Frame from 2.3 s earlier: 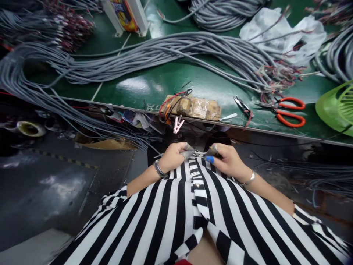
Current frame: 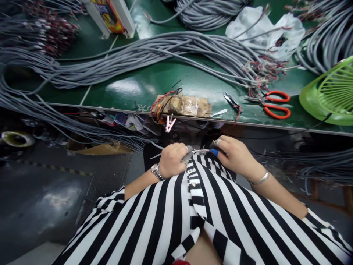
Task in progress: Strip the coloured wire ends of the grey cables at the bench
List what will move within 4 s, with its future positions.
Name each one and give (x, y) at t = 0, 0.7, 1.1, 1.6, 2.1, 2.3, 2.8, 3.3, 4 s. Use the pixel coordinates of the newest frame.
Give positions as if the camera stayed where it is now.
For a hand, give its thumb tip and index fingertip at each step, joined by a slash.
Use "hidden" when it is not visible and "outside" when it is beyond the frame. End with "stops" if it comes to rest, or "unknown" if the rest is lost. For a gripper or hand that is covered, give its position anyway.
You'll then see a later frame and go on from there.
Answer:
right hand: (216, 150)/(219, 153) (210, 149)/(213, 153) (212, 151)/(215, 153) (210, 151)/(214, 154) (209, 148)/(209, 150) (206, 147)/(208, 150) (209, 147)/(209, 149) (205, 149)/(209, 152) (205, 145)/(208, 149)

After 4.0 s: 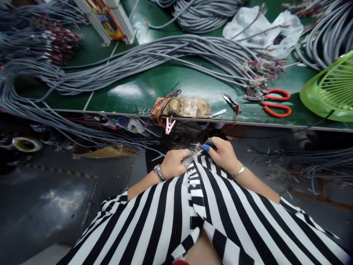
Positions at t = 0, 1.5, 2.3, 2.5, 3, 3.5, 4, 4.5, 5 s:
left hand: (190, 158)/(193, 158) (184, 159)/(190, 141) (184, 164)/(191, 148) (186, 163)/(191, 145) (186, 156)/(188, 152) (194, 168)/(197, 166) (183, 152)/(185, 154) (185, 153)/(184, 159) (187, 154)/(186, 160)
right hand: (206, 146)/(209, 149) (214, 146)/(216, 146) (205, 153)/(208, 151) (202, 151)/(206, 147) (203, 153)/(205, 153) (222, 129)/(218, 133) (213, 147)/(210, 146) (208, 148)/(208, 149) (208, 150)/(209, 151)

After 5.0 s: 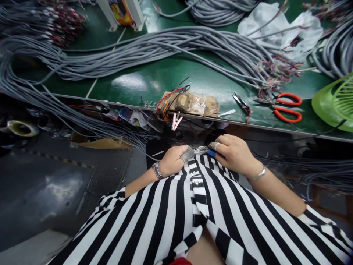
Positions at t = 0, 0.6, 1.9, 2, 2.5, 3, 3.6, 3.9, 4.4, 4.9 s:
grey cable with stripped end: (195, 152) (194, 152) (198, 155) (198, 156) (202, 157) (209, 156) (217, 158) (220, 158) (217, 155) (205, 146)
thin metal pick: hidden hidden (203, 141) (204, 141) (207, 142) (216, 140) (225, 143) (226, 148) (226, 146) (226, 145)
left hand: (193, 152)/(190, 158) (191, 151)/(189, 157) (195, 158)/(195, 161) (194, 158)/(194, 161) (196, 162)/(193, 164) (204, 160)/(201, 161) (217, 162)/(218, 158) (223, 158)/(218, 159) (211, 154)/(208, 157) (206, 142)/(200, 143)
right hand: (214, 150)/(215, 151) (213, 150)/(214, 151) (211, 144)/(210, 146) (211, 144)/(211, 147) (216, 145)/(216, 148) (222, 144)/(220, 145) (231, 148)/(229, 148) (233, 152)/(231, 154) (225, 158)/(228, 163) (217, 152)/(219, 152)

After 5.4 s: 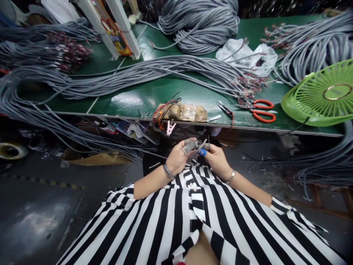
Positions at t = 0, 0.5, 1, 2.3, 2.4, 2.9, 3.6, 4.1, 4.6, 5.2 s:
grey cable with stripped end: (197, 150) (187, 148) (173, 155) (176, 154) (175, 153) (170, 154) (170, 146) (148, 144) (169, 154) (136, 142)
thin metal pick: (209, 142) (203, 135) (186, 134) (184, 139) (184, 140) (177, 148) (174, 138) (174, 132) hidden hidden
left hand: (195, 143)/(195, 139) (182, 144)/(181, 147) (163, 146)/(164, 152) (180, 162)/(176, 153) (179, 156)/(177, 154) (165, 146)/(166, 151) (171, 151)/(172, 152) (149, 149)/(146, 147) (168, 160)/(169, 158) (135, 141)/(142, 150)
right hand: (199, 150)/(199, 151) (195, 141)/(199, 144) (181, 141)/(187, 145) (178, 151)/(183, 153) (178, 151)/(183, 153) (180, 157)/(184, 161) (175, 152)/(177, 154) (174, 138)/(175, 141) (172, 152)/(173, 148) (183, 153)/(177, 152)

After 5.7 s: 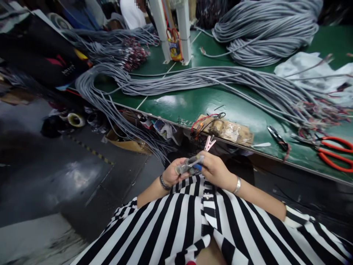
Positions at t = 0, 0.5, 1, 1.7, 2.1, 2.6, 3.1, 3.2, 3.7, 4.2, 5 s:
grey cable with stripped end: (189, 166) (203, 157) (205, 150) (207, 156) (202, 165) (203, 168) (198, 158) (199, 153) (205, 152) (204, 157) (187, 158)
left hand: (189, 165)/(190, 168) (200, 160)/(199, 159) (203, 151)/(202, 153) (206, 157)/(203, 160) (200, 168)/(199, 171) (202, 170)/(202, 169) (195, 160)/(195, 161) (197, 154)/(196, 156) (205, 153)/(202, 155) (202, 158)/(201, 160) (184, 161)/(185, 164)
right hand: (199, 164)/(192, 163) (226, 147)/(220, 158) (215, 137)/(212, 147) (218, 136)/(210, 146) (221, 141)/(213, 149) (207, 166)/(209, 168) (222, 139)/(216, 149) (218, 138)/(213, 149) (215, 136)/(211, 146) (220, 141)/(210, 149) (213, 152)/(211, 157)

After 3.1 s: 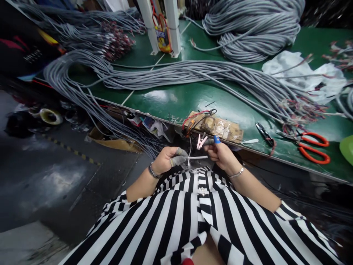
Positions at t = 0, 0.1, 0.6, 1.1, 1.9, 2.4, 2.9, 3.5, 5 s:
grey cable with stripped end: (189, 158) (190, 152) (196, 151) (195, 155) (178, 158) (194, 148) (196, 149) (199, 151) (189, 165)
left hand: (186, 159)/(186, 160) (188, 154)/(187, 155) (195, 152)/(193, 153) (193, 157)/(192, 159) (174, 162)/(176, 164) (191, 151)/(191, 148) (193, 152)/(193, 148) (195, 154)/(195, 151) (188, 169)/(187, 167)
right hand: (212, 137)/(207, 147) (209, 136)/(203, 147) (205, 134)/(202, 144) (210, 139)/(202, 147) (204, 150)/(202, 155) (203, 136)/(202, 145) (207, 134)/(202, 144) (207, 133)/(203, 144) (196, 162)/(197, 162)

